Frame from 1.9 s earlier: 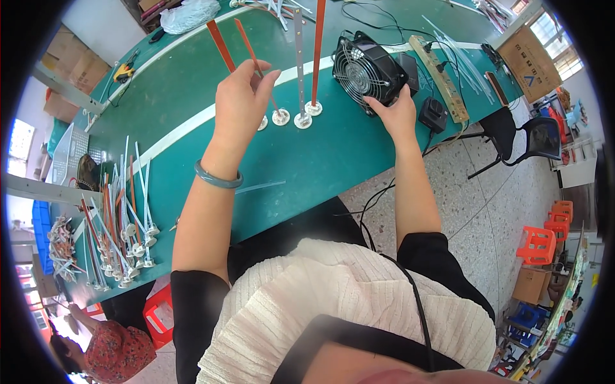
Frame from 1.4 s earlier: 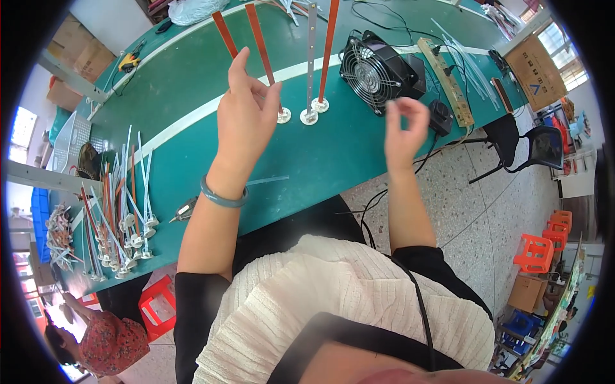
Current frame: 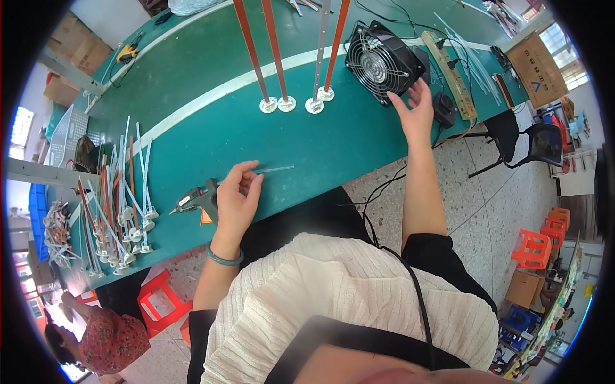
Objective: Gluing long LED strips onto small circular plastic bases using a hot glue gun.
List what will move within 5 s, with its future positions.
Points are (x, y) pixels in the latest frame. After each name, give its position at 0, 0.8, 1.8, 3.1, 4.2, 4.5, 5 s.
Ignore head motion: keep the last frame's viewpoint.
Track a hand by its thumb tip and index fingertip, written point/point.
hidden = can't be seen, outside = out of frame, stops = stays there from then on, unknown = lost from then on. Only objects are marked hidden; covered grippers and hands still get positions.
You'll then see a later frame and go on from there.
hot glue gun: (200, 200) (200, 200) (207, 189) (287, 172) (262, 185) stops
LED strip on round base: hidden hidden hidden (121, 170) (195, 150) stops
left hand: (260, 177)/(256, 164) (241, 192)/(239, 185) (238, 223)/(219, 205) (129, 186)/(127, 189) (210, 182)/(206, 182) stops
right hand: (395, 90)/(424, 78) (378, 125)/(392, 115) (231, 211)/(235, 192) (286, 198)/(279, 185) (266, 205)/(265, 195) (263, 203)/(260, 188) (263, 203)/(261, 188)

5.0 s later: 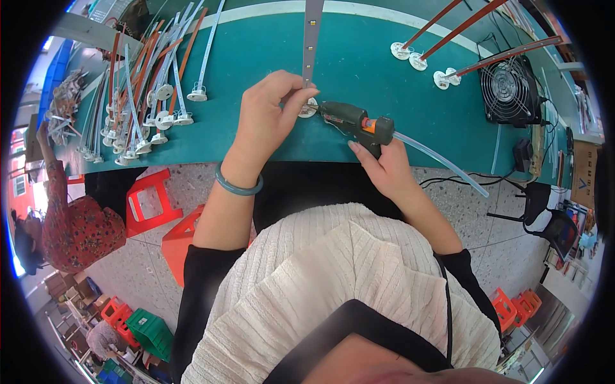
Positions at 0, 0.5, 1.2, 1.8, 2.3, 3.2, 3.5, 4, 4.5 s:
hot glue gun: (357, 123) (368, 112) (359, 112) (359, 115) (357, 122) (372, 132) (438, 116) stops
LED strip on round base: (310, 50) (265, 46) (278, 42) (274, 42) (275, 43) (281, 33) outside outside (387, 7)
left hand: (311, 91)/(305, 88) (301, 92)/(303, 84) (304, 93)/(309, 88) (303, 93)/(308, 87) (303, 90)/(308, 86) (307, 89)/(307, 85) (360, 18)/(358, 16) (379, 15)/(375, 10) (225, 37)/(211, 31)
right hand: (353, 145)/(356, 127) (365, 134)/(360, 124) (355, 135)/(357, 132) (355, 137)/(357, 132) (354, 145)/(355, 130) (369, 150)/(372, 134) (427, 131)/(423, 115) stops

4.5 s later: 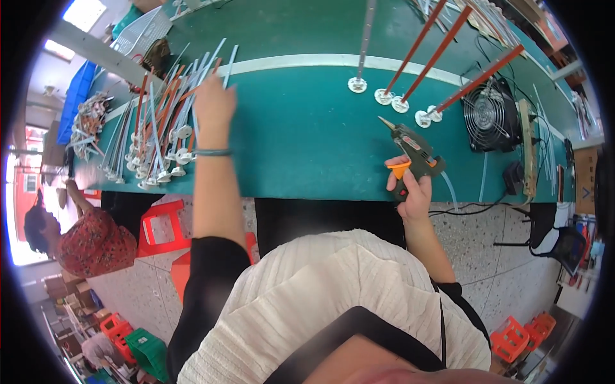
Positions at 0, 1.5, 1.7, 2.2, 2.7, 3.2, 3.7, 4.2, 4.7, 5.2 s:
hot glue gun: (416, 154) (358, 161) (357, 162) (359, 161) (368, 154) (363, 158) (363, 155) (361, 162) (344, 171) (403, 150)
LED strip on round base: (229, 69) (314, 91) (314, 91) (314, 89) (294, 88) (299, 92) (298, 92) (296, 91) (304, 92) (315, 48)
left hand: (236, 87)/(224, 80) (317, 134)/(319, 130) (318, 134)/(320, 131) (316, 134)/(320, 130) (311, 136)/(316, 132) (313, 138)/(320, 136) unknown
right hand: (406, 170)/(401, 155) (357, 179)/(358, 164) (354, 180)/(356, 163) (357, 180)/(357, 167) (366, 172)/(363, 159) (359, 176)/(358, 170) (360, 174)/(360, 172) (358, 181)/(359, 171) (350, 186)/(357, 175) (401, 167)/(391, 156)

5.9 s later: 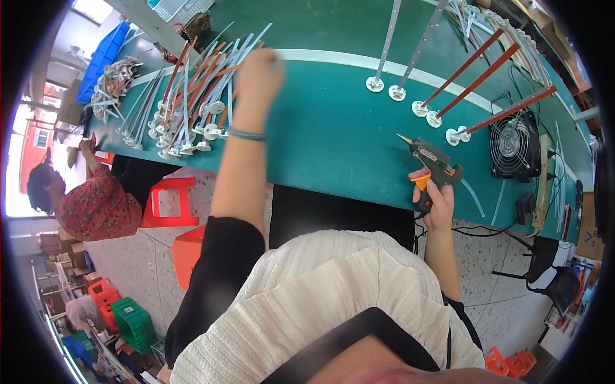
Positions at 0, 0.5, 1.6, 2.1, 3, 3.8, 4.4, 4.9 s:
hot glue gun: (434, 163) (430, 165) (368, 157) (369, 159) (382, 156) (375, 150) (373, 153) (372, 157)
LED strip on round base: hidden (207, 59) (327, 84) (327, 80) (307, 85) (309, 81) stops
left hand: (279, 63)/(272, 60) (201, 83)/(197, 81) (333, 126)/(332, 122) (335, 125)/(331, 122) (329, 127)/(333, 121) stops
right hand: (428, 180)/(422, 166) (425, 181)/(418, 165) (366, 175)/(369, 161) (367, 176)/(369, 161) (378, 173)/(376, 166) (370, 168)/(372, 165) (368, 171)/(371, 165) (367, 175)/(370, 164)

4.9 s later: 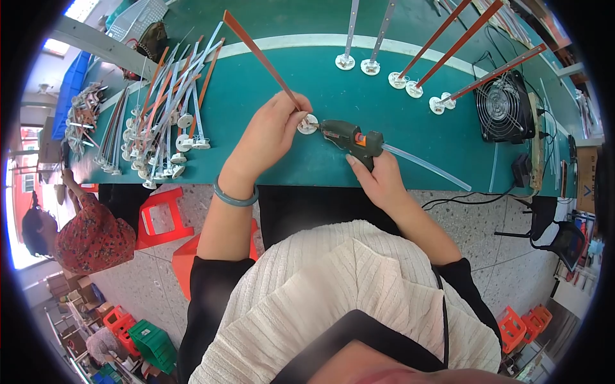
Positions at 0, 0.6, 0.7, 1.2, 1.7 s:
hot glue gun: (353, 139) (400, 134) (408, 129) stops
LED strip on round base: (269, 68) (275, 37) (294, 23) (307, 14) (307, 14)
left hand: (301, 114)/(304, 109) (299, 67)/(300, 66) (308, 46)/(309, 45) (305, 44)/(296, 32) (166, 82)/(167, 96)
right hand: (350, 160)/(353, 147) (398, 149)/(385, 143) (407, 144)/(394, 136) (407, 147)/(395, 137) (411, 146)/(399, 134)

